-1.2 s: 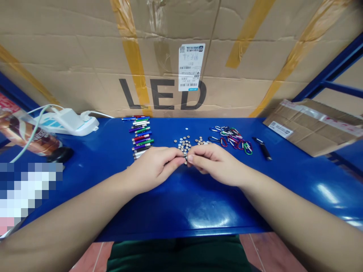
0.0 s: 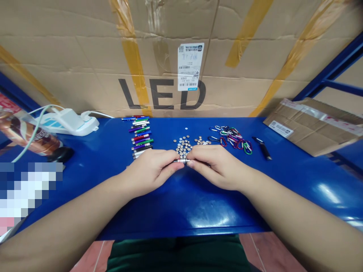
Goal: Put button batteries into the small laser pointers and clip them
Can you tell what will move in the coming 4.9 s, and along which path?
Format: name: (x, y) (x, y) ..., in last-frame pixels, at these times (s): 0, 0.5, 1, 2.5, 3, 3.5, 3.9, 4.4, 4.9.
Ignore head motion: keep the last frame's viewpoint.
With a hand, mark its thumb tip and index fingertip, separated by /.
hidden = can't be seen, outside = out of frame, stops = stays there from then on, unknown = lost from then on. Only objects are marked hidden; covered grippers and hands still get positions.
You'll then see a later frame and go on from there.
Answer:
left hand: (181, 163)/(176, 170) (188, 158)/(171, 173) (182, 163)/(177, 169) (184, 159)/(173, 173) (183, 161)/(176, 172) (185, 155)/(174, 173) (183, 164)/(177, 171) stops
right hand: (187, 163)/(193, 172) (190, 167)/(192, 175) (186, 163)/(189, 169) (188, 164)/(188, 167) (186, 161)/(189, 168) (189, 163)/(190, 170) (183, 161)/(192, 169) (188, 163)/(195, 173) (184, 154)/(197, 170)

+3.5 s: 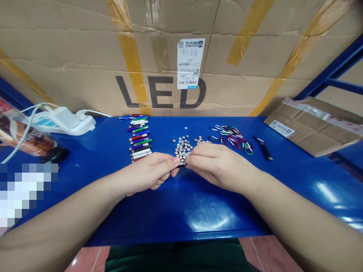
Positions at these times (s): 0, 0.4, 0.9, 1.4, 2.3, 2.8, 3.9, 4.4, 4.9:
black laser pointer: (178, 165) (178, 163) (178, 162) (178, 163) (178, 163) (163, 152) stops
silver pointer end cap: (184, 164) (186, 163) (186, 163) (186, 162) (183, 163) (173, 148) (177, 150) stops
dark carabiner clip: (214, 138) (214, 138) (214, 138) (214, 138) (214, 138) (214, 138) (185, 140) (185, 141) (190, 146)
left hand: (185, 156)/(173, 175) (183, 166)/(177, 173) (183, 163)/(178, 172) (183, 166)/(177, 171) (179, 164)/(177, 172) (173, 150)/(174, 154) (180, 155)/(181, 150) stops
right hand: (189, 164)/(190, 172) (183, 163)/(192, 171) (188, 165)/(195, 175) (184, 155)/(197, 172) (186, 163)/(195, 176) (218, 139)/(212, 138) (186, 146)/(187, 136) (184, 151)/(185, 139) (195, 147)/(194, 144)

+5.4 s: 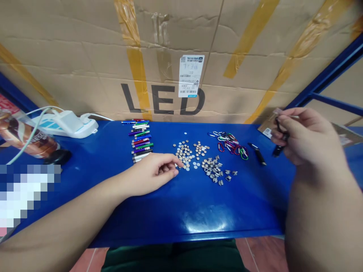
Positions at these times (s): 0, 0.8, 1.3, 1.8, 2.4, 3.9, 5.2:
black laser pointer: (278, 150) (257, 156) (254, 156) (250, 154) stops
dark carabiner clip: (281, 125) (255, 146) (253, 146) (250, 147) stops
purple laser pointer: hidden hidden (142, 173) (163, 163) (169, 165) (171, 165) (165, 166)
left hand: (179, 172)/(183, 170) (153, 149)/(155, 149) (147, 175)/(147, 169) (168, 165)/(169, 166) (175, 170)/(176, 167) (178, 168)/(179, 164) (171, 172)/(174, 171)
right hand: (270, 118)/(283, 115) (252, 143)/(255, 142) (221, 162)/(218, 162) (189, 166)/(186, 167) (190, 168)/(188, 172) (184, 165)/(182, 168) (189, 163)/(185, 164)

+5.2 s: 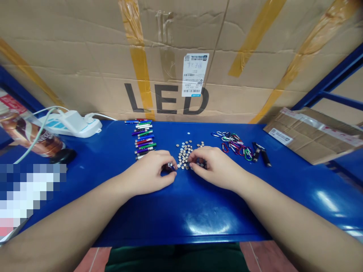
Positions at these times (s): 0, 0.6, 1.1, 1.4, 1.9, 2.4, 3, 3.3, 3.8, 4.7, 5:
purple laser pointer: (168, 166) (161, 156) (164, 162) (169, 166) (170, 167) (171, 166) (172, 164) (171, 164) (169, 167) (172, 163) (172, 163)
left hand: (174, 172)/(178, 172) (170, 160)/(164, 158) (173, 168)/(171, 163) (177, 172)/(177, 169) (178, 172)/(179, 169) (179, 172)/(180, 168) (175, 169)/(178, 167) (175, 168)/(181, 166) (170, 171)/(179, 170) (178, 166)/(180, 163) (179, 166)/(180, 163)
right hand: (193, 164)/(188, 165) (176, 179)/(174, 182) (188, 179)/(185, 186) (188, 169)/(185, 172) (184, 171)/(181, 172) (185, 171)/(180, 170) (185, 173)/(184, 172) (189, 170)/(183, 168) (187, 178)/(180, 176) (184, 169)/(183, 161) (184, 169)/(185, 163)

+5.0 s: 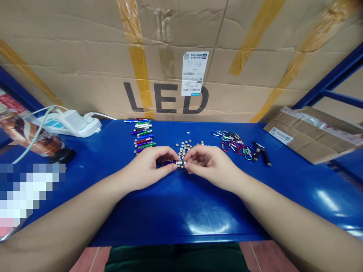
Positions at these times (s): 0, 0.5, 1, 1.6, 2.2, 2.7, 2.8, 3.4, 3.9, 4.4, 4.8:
left hand: (179, 166)/(179, 162) (178, 166)/(179, 163) (178, 167)/(179, 164) (178, 170)/(180, 166) (176, 169)/(179, 167) (176, 170)/(178, 167) (176, 170)/(178, 167) (177, 171)/(179, 167) (177, 172)/(180, 168) (177, 171)/(178, 168) (177, 170)/(177, 170)
right hand: (183, 168)/(184, 163) (183, 168)/(183, 164) (182, 169)/(181, 164) (185, 170)/(181, 169) (188, 168)/(184, 168) (189, 170)/(188, 172) (189, 172)/(189, 175) (186, 168)/(181, 168) (184, 170)/(180, 171) (196, 164)/(191, 164) (187, 174)/(182, 175)

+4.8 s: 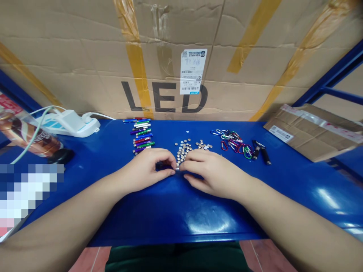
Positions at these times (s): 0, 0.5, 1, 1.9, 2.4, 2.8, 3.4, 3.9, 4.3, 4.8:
silver button battery: hidden hidden (192, 215) (183, 164) (178, 167) (177, 164) (174, 164) (171, 163) (175, 168) (177, 168)
left hand: (176, 169)/(176, 169) (174, 167)/(180, 164) (173, 168)/(178, 166) (177, 170)/(181, 163) (177, 170)/(180, 164) (176, 169)/(178, 164) (175, 170)/(177, 166) (174, 172)/(173, 161) (172, 171)/(174, 168) (175, 172)/(176, 168)
right hand: (186, 173)/(181, 174) (196, 169)/(191, 171) (196, 244)/(189, 226) (188, 167)/(187, 170) (182, 168)/(179, 168) (189, 167)/(183, 166) (185, 174)/(177, 171) (187, 168)/(183, 168) (185, 179)/(188, 184) (188, 172)/(190, 177)

